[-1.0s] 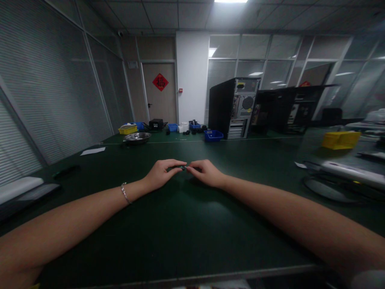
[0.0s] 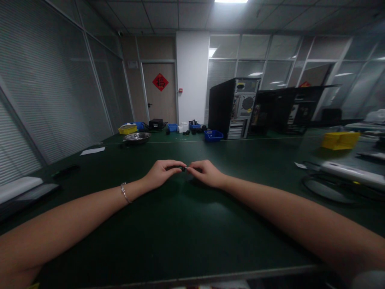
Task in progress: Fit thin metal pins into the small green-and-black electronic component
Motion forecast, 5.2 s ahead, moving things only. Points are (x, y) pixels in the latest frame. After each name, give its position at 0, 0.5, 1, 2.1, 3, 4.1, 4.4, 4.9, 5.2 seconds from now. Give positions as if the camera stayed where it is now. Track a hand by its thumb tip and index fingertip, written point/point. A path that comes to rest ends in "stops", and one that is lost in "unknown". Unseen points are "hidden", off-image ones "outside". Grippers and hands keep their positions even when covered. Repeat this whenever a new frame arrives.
small green-and-black electronic component: (183, 169) (183, 169) (181, 166) (179, 166) (182, 167) (182, 174) stops
left hand: (180, 171)/(186, 166) (180, 170)/(186, 166) (179, 167)/(184, 164) (180, 172)/(187, 160) (179, 168)/(186, 164) (181, 173)/(186, 173) (182, 174)/(185, 179) (183, 171)/(183, 173) (184, 184)/(181, 176)
right hand: (189, 171)/(189, 176) (188, 171)/(189, 176) (188, 169)/(189, 174) (188, 168)/(190, 175) (188, 169)/(191, 175) (188, 168)/(189, 174) (188, 169)/(189, 175) (188, 169)/(189, 174) (187, 179)/(186, 174)

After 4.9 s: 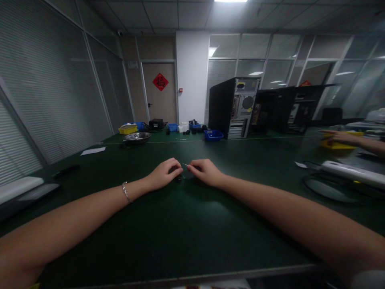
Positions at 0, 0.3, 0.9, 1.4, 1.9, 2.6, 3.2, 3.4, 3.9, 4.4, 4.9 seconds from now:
small green-and-black electronic component: (180, 176) (180, 176) (180, 171) (182, 170) (181, 168) (175, 169) (182, 168) (182, 170) stops
left hand: (183, 170)/(183, 173) (185, 183)/(182, 176) (181, 177)/(186, 170) (181, 172)/(186, 168) (180, 169)/(185, 166) (179, 163)/(179, 168) (182, 169)/(186, 165) (183, 170)/(187, 167) (184, 172)/(189, 170) stops
right hand: (188, 169)/(189, 173) (187, 179)/(186, 173) (188, 174)/(186, 174) (190, 176)/(186, 177) (189, 187)/(187, 179) (188, 178)/(186, 171) (186, 174)/(185, 166) (185, 175)/(185, 168) (185, 176)/(182, 169) (184, 179)/(179, 170) (186, 173)/(183, 168)

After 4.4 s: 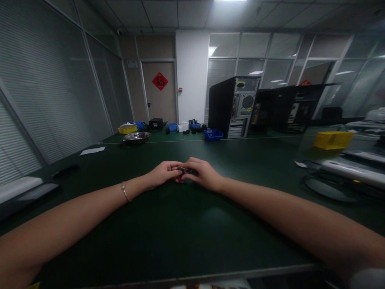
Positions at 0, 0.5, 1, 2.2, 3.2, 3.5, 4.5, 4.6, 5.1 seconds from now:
right hand: (183, 179)/(179, 169) (186, 173)/(182, 168) (185, 173)/(182, 167) (183, 173)/(183, 167) (183, 171)/(182, 167) (184, 172)/(182, 167) (185, 176)/(186, 170) (185, 176)/(186, 170) (187, 162)/(184, 164)

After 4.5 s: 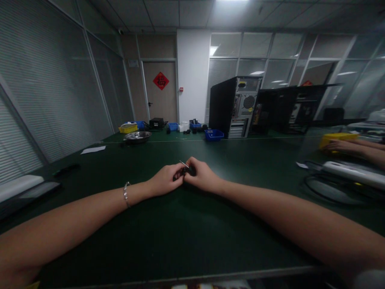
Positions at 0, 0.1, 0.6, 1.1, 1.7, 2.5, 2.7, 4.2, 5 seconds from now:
small green-and-black electronic component: (183, 173) (183, 173) (183, 165) (181, 166) (180, 166) (181, 167) (182, 168) (177, 165) (179, 165)
left hand: (184, 179)/(187, 176) (184, 179)/(188, 175) (183, 170)/(188, 164) (179, 167)/(185, 163) (182, 169)/(186, 164) (182, 169)/(187, 165) (183, 171)/(187, 166) (179, 169)/(184, 162) (180, 166)/(181, 161)
right hand: (186, 177)/(187, 170) (186, 176)/(187, 171) (188, 163)/(185, 164) (188, 165)/(186, 169) (188, 168)/(188, 172) (188, 169)/(189, 172) (187, 170)/(189, 173) (186, 171)/(189, 175) (186, 173)/(188, 176)

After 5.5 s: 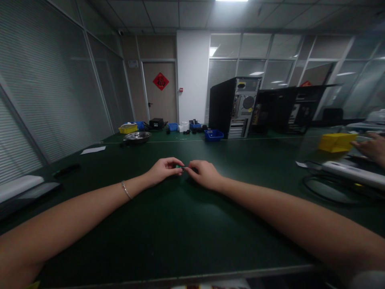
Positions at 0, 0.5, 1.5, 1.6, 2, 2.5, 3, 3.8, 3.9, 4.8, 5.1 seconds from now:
small green-and-black electronic component: (180, 167) (182, 169) (179, 167) (180, 170) (182, 178) (180, 180) (180, 181) (181, 172) (180, 170) (179, 173) (179, 173)
left hand: (183, 171)/(184, 166) (182, 169)/(186, 167) (179, 162)/(181, 165) (181, 165)/(181, 168) (184, 175)/(186, 181) (184, 172)/(185, 174) (181, 192)/(185, 176) (182, 179)/(185, 168) (181, 178)/(185, 167) (183, 183)/(182, 169) (184, 184)/(185, 169)
right hand: (186, 170)/(189, 174) (187, 170)/(189, 174) (187, 168)/(190, 173) (187, 168)/(190, 173) (186, 168)/(189, 173) (186, 171)/(187, 174) (186, 188)/(187, 178) (187, 177)/(188, 172) (187, 175)/(188, 170) (184, 177)/(183, 171) (183, 178)/(184, 172)

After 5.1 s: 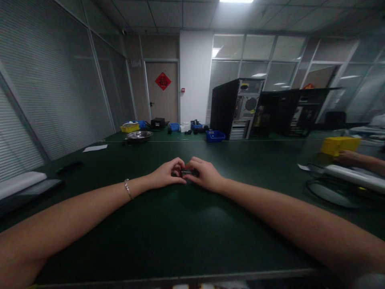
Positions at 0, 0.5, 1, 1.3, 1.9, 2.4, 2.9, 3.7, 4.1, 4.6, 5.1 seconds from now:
left hand: (186, 184)/(187, 169) (185, 176)/(190, 168) (182, 176)/(186, 168) (182, 175)/(186, 166) (182, 170)/(188, 165) (184, 169)/(187, 163) (182, 166)/(186, 164) (183, 171)/(188, 167) stops
right hand: (185, 178)/(187, 172) (185, 178)/(185, 171) (187, 174)/(186, 167) (187, 173)/(187, 167) (188, 171)/(189, 174) (188, 171)/(190, 174) (190, 169)/(191, 173) (188, 170)/(192, 174) (188, 170)/(192, 175) (188, 171)/(191, 175) (189, 167)/(193, 174)

